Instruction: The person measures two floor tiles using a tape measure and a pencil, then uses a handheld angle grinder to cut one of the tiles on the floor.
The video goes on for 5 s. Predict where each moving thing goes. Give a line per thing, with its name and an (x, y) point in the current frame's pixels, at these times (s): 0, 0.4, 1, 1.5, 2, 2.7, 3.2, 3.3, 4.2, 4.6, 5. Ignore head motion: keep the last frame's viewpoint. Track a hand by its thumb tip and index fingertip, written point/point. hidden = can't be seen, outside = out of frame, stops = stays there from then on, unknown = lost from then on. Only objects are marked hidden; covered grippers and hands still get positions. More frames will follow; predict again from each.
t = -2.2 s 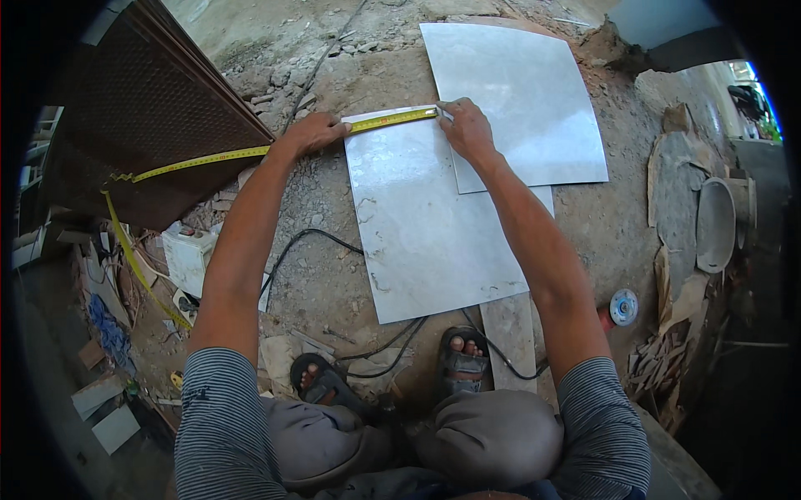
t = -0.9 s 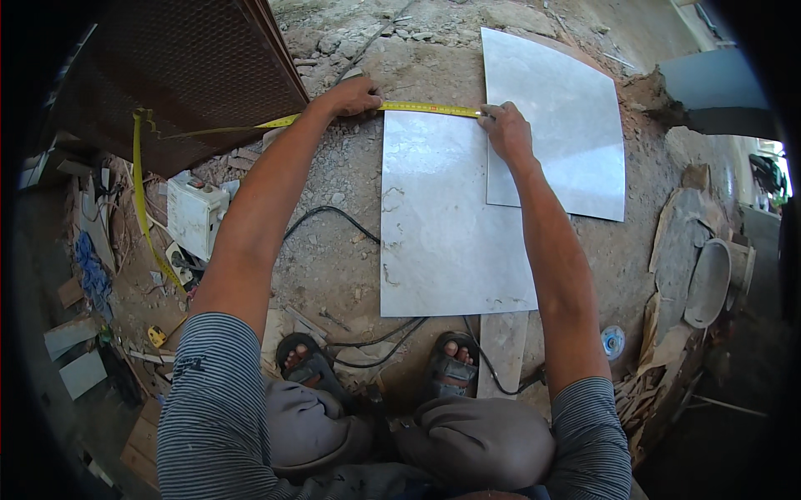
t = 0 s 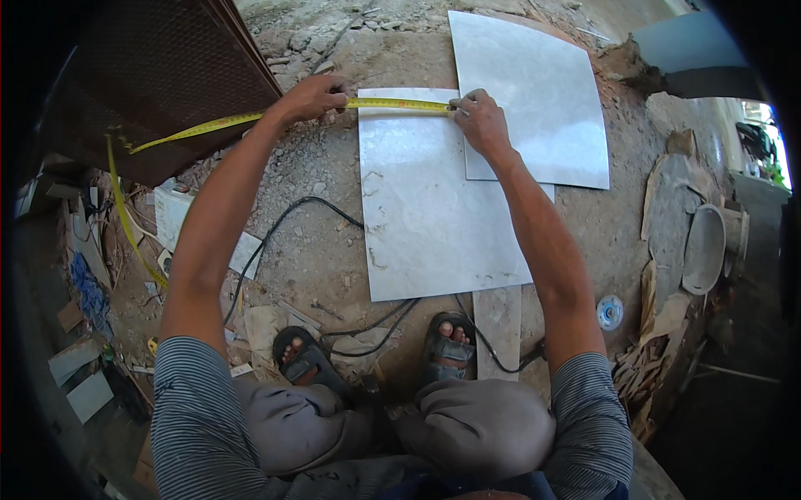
yellow tape measure: (386, 102) (389, 173) (395, 176) (397, 175) (324, 312) (238, 305) (198, 335) (179, 363) (241, 392) (233, 350) (206, 182)
thin marking pencil: (458, 109) (459, 165) (468, 171) (466, 171) (419, 296) (384, 300) (317, 282) (311, 291) hidden hidden hidden
left hand: (347, 99)/(342, 103) (351, 175)/(348, 179) (358, 177)/(357, 180) (360, 176)/(359, 180) (293, 295)/(290, 290) (286, 316)/(291, 306) (271, 351)/(266, 340) (228, 357)/(221, 351) (287, 394)/(277, 376) (238, 408)/(253, 396) (226, 297)/(164, 281)
right hand: (456, 112)/(456, 103) (456, 173)/(456, 164) (465, 178)/(465, 166) (466, 178)/(466, 166) (414, 304)/(411, 290) (382, 306)/(375, 295) (317, 292)/(308, 279) (316, 301)/(306, 289) (250, 272)/(256, 270) (274, 197)/(273, 145) (218, 205)/(225, 208)

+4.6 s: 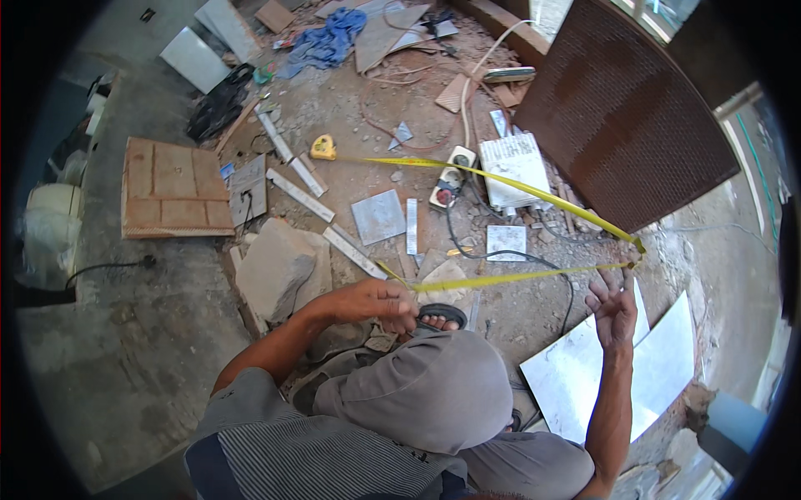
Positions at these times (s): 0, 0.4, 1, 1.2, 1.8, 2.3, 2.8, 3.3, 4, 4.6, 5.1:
yellow tape measure: (463, 284) (613, 237) (441, 299) (422, 323) (487, 228) (486, 189) stops
thin marking pencil: hidden hidden hidden hidden hidden hidden hidden (602, 383) (599, 383) (607, 411) (609, 414)
left hand: (406, 312)/(415, 317) (569, 292)/(607, 260) (427, 302)/(437, 293) (395, 326)/(393, 319) (418, 340)/(426, 331) (416, 325)/(430, 312) (471, 306)/(488, 294) (601, 370)/(592, 360) (604, 388)/(598, 381) (624, 367)/(639, 364) (622, 384)/(631, 380)
right hand: (613, 290)/(622, 263) (624, 270)/(613, 267) (569, 304)/(569, 306) (547, 312)/(547, 309) (586, 352)/(585, 348) (471, 413)/(472, 414) (499, 396)/(496, 395) (600, 389)/(598, 383) (595, 392)/(592, 386) (605, 416)/(607, 415) (607, 419)/(608, 418)

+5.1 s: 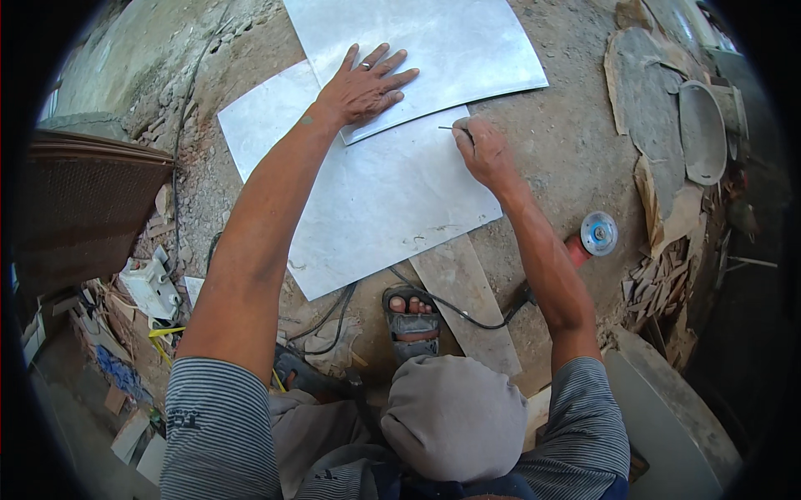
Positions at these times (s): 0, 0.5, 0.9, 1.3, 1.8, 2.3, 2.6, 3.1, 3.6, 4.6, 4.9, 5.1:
thin marking pencil: (452, 127) (364, 146) (358, 145) (355, 147) (387, 140) (420, 133) (435, 130) (356, 151) (356, 149) (450, 75) (353, 32) (376, 22)
right hand: (460, 133)/(461, 129) (377, 152)/(378, 146) (370, 151)/(374, 145) (368, 153)/(371, 148) (400, 135)/(403, 137) (489, 106)/(497, 110) (444, 132)/(453, 133) (369, 157)/(372, 152) (366, 152)/(370, 148) (458, 76)/(464, 79) (360, 35)/(364, 39) (382, 26)/(381, 32)

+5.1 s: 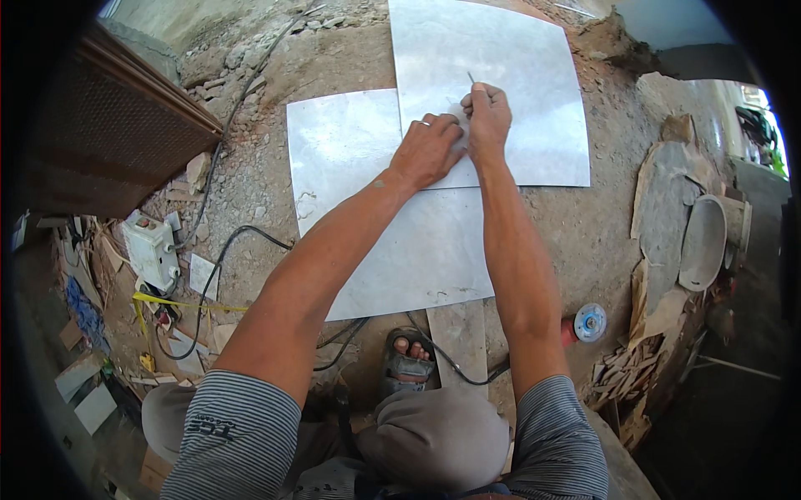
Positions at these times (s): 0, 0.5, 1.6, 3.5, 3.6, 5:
thin marking pencil: (473, 80) (447, 93) (387, 92) hidden hidden (389, 92)
left hand: (463, 147)/(459, 130) (445, 90)/(448, 94) (391, 99)/(388, 104) (399, 95)/(389, 97) (398, 95)/(389, 96) (392, 100)/(384, 98)
right hand: (478, 88)/(472, 91) (454, 97)/(453, 98) (419, 113)/(414, 96) stops

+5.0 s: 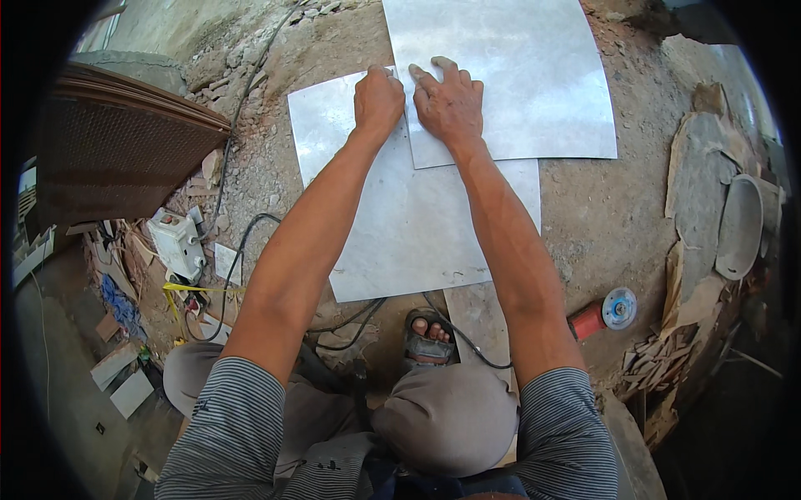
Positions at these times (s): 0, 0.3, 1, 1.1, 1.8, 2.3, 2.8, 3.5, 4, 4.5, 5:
large white floor tile: (503, 75) (503, 75) (503, 75) (503, 75) (503, 75) (503, 75) (503, 75) (505, 61) (523, 51) (527, 26) (516, 30)
thin marking pencil: (390, 70) hidden hidden hidden hidden hidden (269, 203) hidden hidden hidden hidden
left hand: (393, 77)/(387, 76) (400, 75)/(390, 73) (413, 175)/(409, 173) (409, 168)/(403, 166) (401, 84)/(391, 83) (415, 178)/(411, 176) (276, 201)/(273, 195) (336, 232)/(319, 208) (337, 230)/(316, 203) (336, 228)/(315, 203) (367, 89)/(392, 91)
right hand: (423, 87)/(415, 70) (423, 87)/(414, 70) (424, 88)/(415, 70) (424, 88)/(415, 70) (423, 87)/(414, 69) (424, 87)/(415, 69) (443, 89)/(443, 69) (564, 136)/(565, 138) (597, 100)/(599, 97) (607, 54)/(605, 50) (602, 69)/(597, 56)

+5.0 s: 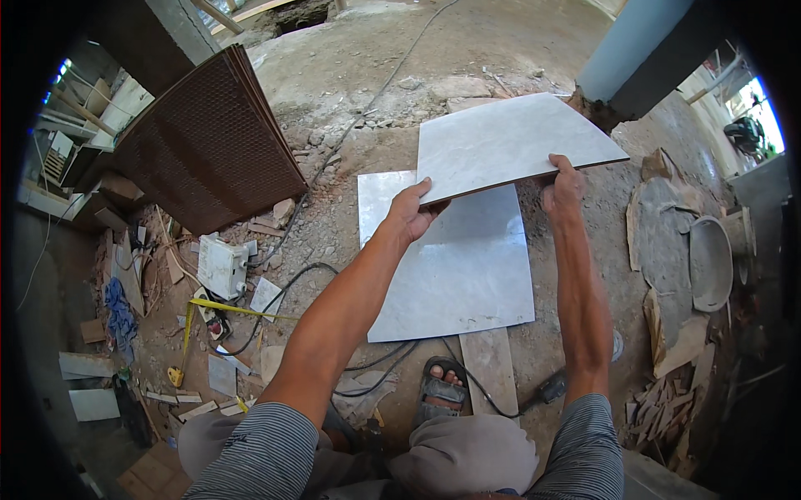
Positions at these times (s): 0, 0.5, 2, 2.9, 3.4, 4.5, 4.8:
large white floor tile: (507, 142) (484, 221) (192, 155) (186, 177) (204, 163) stops
red angle grinder: (557, 384) (557, 384) (557, 384) (557, 384) (557, 384) (595, 361) (528, 319)
left hand: (425, 173)/(435, 181) (368, 216)/(389, 227) (92, 220)/(100, 197) (115, 207)/(121, 197) (125, 188)/(130, 189) (463, 352)/(465, 335) (513, 335)/(522, 313)
right hand: (553, 155)/(551, 151) (577, 268)/(579, 239) (290, 179)/(289, 171) (291, 218)/(303, 211) (500, 408)/(460, 394) (576, 370)/(591, 364) (528, 352)/(529, 315)

